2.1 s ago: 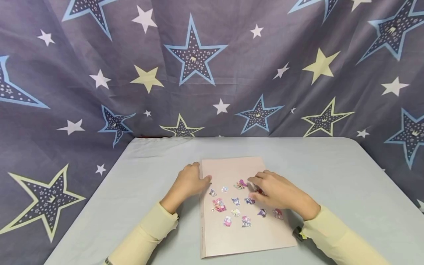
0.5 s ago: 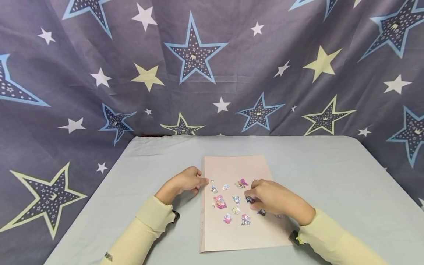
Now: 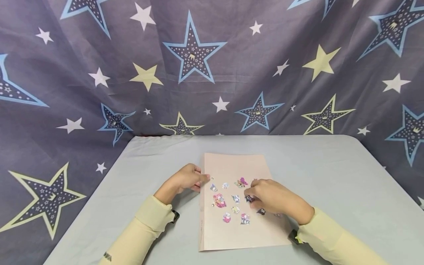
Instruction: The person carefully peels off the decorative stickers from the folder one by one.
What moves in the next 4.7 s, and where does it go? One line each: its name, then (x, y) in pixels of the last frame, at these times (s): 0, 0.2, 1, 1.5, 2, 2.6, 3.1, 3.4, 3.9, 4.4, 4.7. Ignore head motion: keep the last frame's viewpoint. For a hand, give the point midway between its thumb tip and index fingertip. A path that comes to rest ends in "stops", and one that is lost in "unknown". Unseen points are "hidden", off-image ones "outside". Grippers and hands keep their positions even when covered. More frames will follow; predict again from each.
blue and white cartoon sticker: (249, 198) (249, 198) (249, 198) (249, 197) (249, 196) (250, 194) (251, 191) (253, 189) (262, 179) (276, 170) (282, 171)
right hand: (242, 201) (243, 200) (247, 199) (247, 198) (247, 196) (251, 193) (253, 190) (251, 188) (262, 177) (275, 170) (280, 171)

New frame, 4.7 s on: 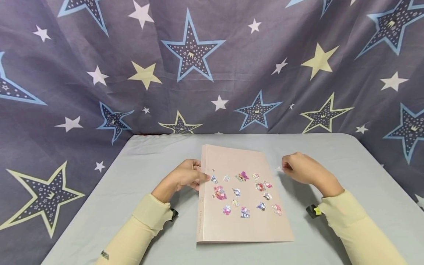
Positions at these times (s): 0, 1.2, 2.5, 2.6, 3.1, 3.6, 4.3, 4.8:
right hand: (279, 169) (282, 177) (270, 185) (269, 185) (268, 185) (267, 183) (265, 180) (264, 179)

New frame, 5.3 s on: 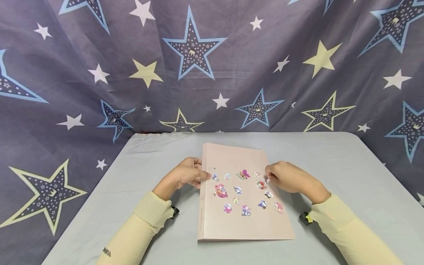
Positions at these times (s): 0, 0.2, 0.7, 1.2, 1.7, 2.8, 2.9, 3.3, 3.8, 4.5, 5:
pink and white cartoon sticker: (267, 180) (267, 179) (267, 177) (268, 174) (274, 173) (287, 170) (287, 170) (285, 172) (285, 173) hidden hidden
right hand: (264, 177) (264, 176) (266, 175) (268, 173) (273, 168) (285, 168) (285, 170) (285, 172) (285, 175) (278, 176) (271, 184)

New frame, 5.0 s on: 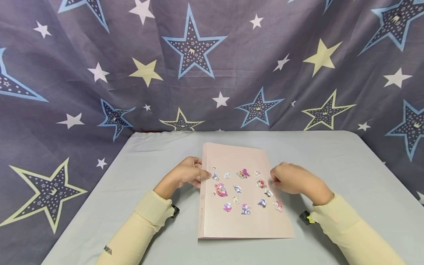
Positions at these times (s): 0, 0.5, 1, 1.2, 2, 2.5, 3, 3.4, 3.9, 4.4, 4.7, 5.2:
gray and white cartoon sticker: (268, 193) (268, 193) (266, 192) (266, 192) (265, 191) (264, 190) (264, 189) (265, 188) (267, 186) (272, 179) (280, 174) (286, 173)
right hand: (270, 182) (266, 193) (264, 194) (264, 194) (267, 191) (267, 190) (268, 190) (267, 189) (270, 184) (272, 176) (276, 170) (283, 167)

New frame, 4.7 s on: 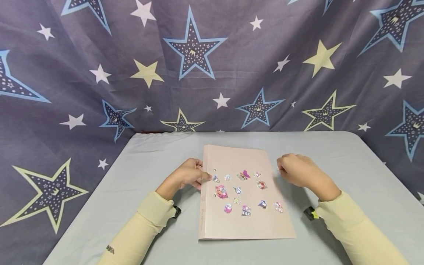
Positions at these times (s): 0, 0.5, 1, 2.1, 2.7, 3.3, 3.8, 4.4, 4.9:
right hand: (277, 170) (283, 167) (284, 171) (269, 179) (260, 187) (257, 188) (257, 186) stops

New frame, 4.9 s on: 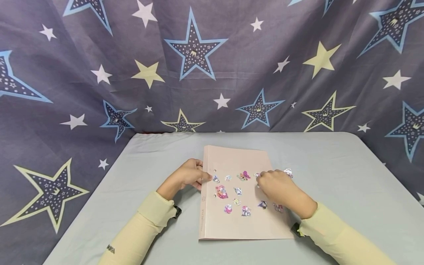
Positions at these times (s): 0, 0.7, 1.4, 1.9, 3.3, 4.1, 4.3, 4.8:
red and white cartoon sticker: (258, 185) (259, 184) (261, 181) (265, 177) (284, 171) (282, 170) hidden hidden
right hand: (256, 184) (258, 181) (260, 179) (264, 176) (283, 168) (280, 170) (277, 171) (267, 173)

